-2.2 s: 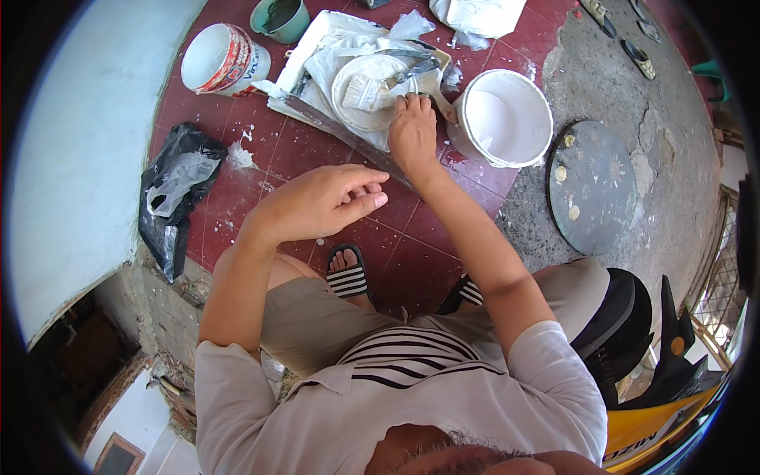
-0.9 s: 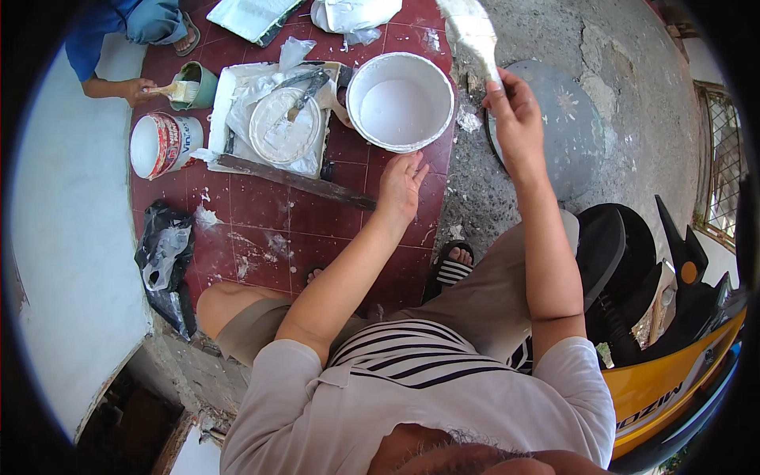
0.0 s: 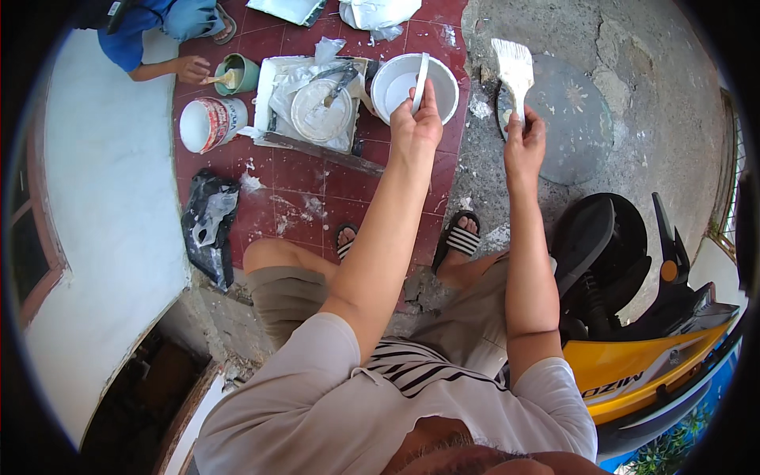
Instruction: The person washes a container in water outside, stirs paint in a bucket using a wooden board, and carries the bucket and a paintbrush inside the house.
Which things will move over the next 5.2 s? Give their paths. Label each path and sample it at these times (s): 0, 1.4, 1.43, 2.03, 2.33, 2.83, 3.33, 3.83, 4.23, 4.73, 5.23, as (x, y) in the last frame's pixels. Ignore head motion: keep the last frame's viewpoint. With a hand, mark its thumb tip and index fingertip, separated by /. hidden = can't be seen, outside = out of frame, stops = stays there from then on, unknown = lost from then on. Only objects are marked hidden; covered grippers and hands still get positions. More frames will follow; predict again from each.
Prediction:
white paint bucket: (413, 90) (306, 124) (298, 106) outside outside hidden outside hidden hidden hidden hidden
left hand: (407, 98)/(411, 91) (174, 71)/(220, 68) (180, 60)/(223, 59) outside unknown

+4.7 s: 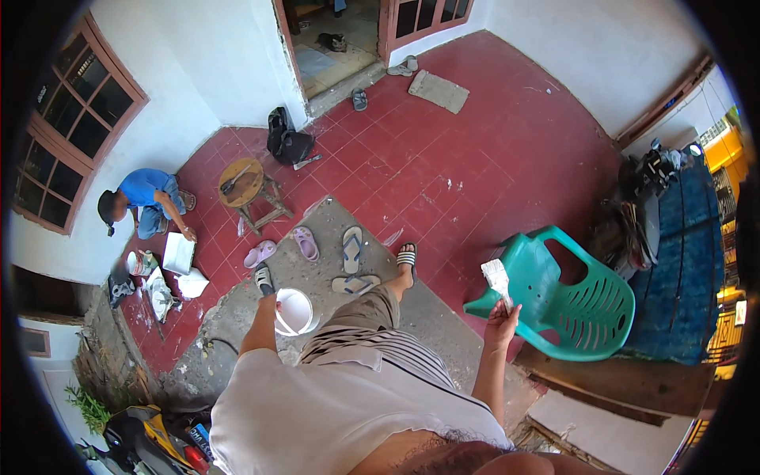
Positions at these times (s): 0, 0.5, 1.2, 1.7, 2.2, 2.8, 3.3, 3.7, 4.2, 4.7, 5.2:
white paint bucket: (293, 312) (336, 245) (351, 184) (350, 167) (335, 102) (320, 71) (320, 76) (302, 56) (286, 35) (297, 27) (317, 6)
wide white paintbrush: (498, 280) (516, 165) (470, 62) (437, 35) (390, 0) outside outside outside outside outside outside
left hand: (273, 294)/(276, 298) (314, 234)/(319, 239) (333, 177)/(336, 178) (335, 162)/(337, 169) (326, 103)/(328, 108) (310, 70)/(314, 71) (308, 74)/(312, 76) (299, 55)/(302, 57) (285, 34)/(283, 38) (292, 27)/(293, 27) (310, 4)/(309, 5)
right hand: (520, 305)/(508, 298) (542, 179)/(531, 181) (494, 67)/(487, 69) (459, 34)/(451, 37) outside/(405, 1) outside outside outside outside outside outside

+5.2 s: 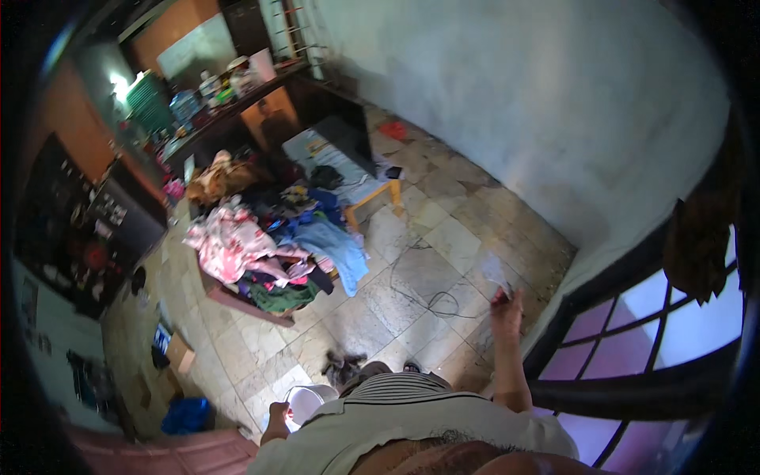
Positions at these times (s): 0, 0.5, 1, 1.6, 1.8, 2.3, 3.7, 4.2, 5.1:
white paint bucket: (306, 406) (323, 349) (332, 312) (381, 239) (399, 210) (468, 153) (513, 124) (517, 126) (512, 121)
wide white paintbrush: (495, 274) (474, 250) (453, 214) (470, 191) (481, 181) (517, 164) (527, 129) (524, 131) hidden
left hand: (291, 404)/(291, 408) (311, 338)/(309, 345) (332, 299)/(331, 307) (379, 224)/(374, 225) (397, 197)/(396, 200) (455, 137)/(459, 142) (511, 111)/(515, 114) (517, 110)/(523, 115) (518, 105)/(522, 110)
right hand: (519, 289)/(505, 288) (503, 268)/(487, 266) (483, 229)/(469, 227) (494, 202)/(481, 202) (503, 189)/(492, 189) (532, 175)/(526, 176) (536, 127)/(534, 131) (526, 129)/(526, 131) (513, 132)/(508, 132)

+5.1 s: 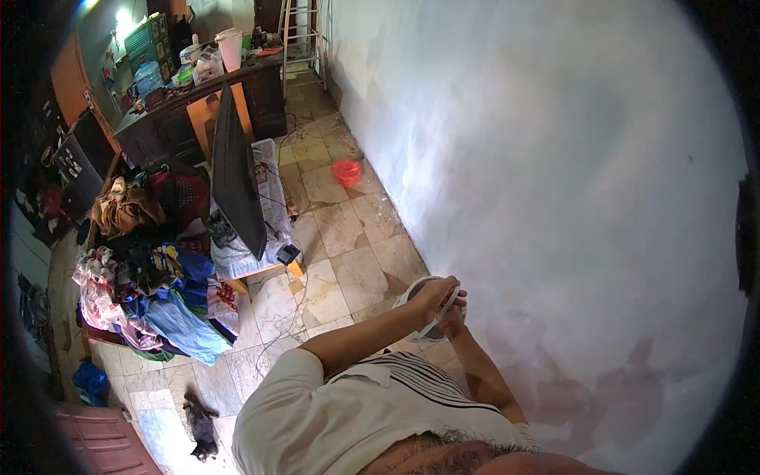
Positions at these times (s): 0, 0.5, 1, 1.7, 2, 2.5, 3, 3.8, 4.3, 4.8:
white paint bucket: (425, 310) (423, 305) (420, 298) (436, 293) (445, 294) (454, 302) (462, 312) (461, 307) (460, 313) (449, 302)
wide white paintbrush: hidden hidden hidden (459, 299) (464, 303) (459, 298) (464, 308) (480, 307) (485, 304) (490, 299)
left hand: (457, 283)/(460, 293) (456, 279)/(459, 288) (454, 276)/(458, 284) (455, 265)/(464, 280) (446, 246)/(463, 273) (456, 248)/(471, 280) (469, 254)/(483, 289) (474, 248)/(485, 281) (474, 254)/(485, 291) (467, 236)/(481, 271)
right hand: (445, 295)/(442, 286) (446, 296)/(440, 287) (444, 296)/(436, 287) (471, 298)/(467, 303) (479, 304)/(474, 307) (453, 300)/(457, 303) (464, 307)/(466, 311) (489, 306)/(489, 306) (445, 302)/(450, 299) (511, 303)/(507, 303)

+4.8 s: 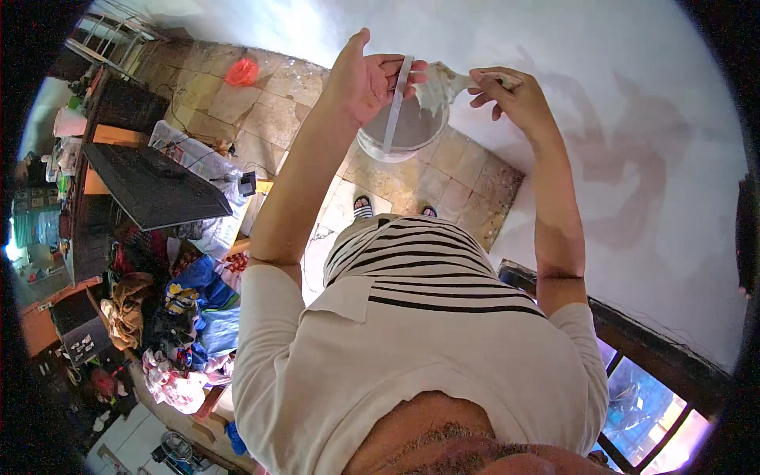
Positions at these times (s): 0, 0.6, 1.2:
white paint bucket: (401, 116) (374, 118) (319, 281)
wide white paintbrush: (449, 83) (398, 113) (337, 244)
left hand: (364, 33)/(414, 59) (324, 53)/(378, 67) (276, 267)/(302, 242)
right hand: (477, 75)/(473, 76) (420, 110)/(409, 99) (334, 246)/(328, 245)

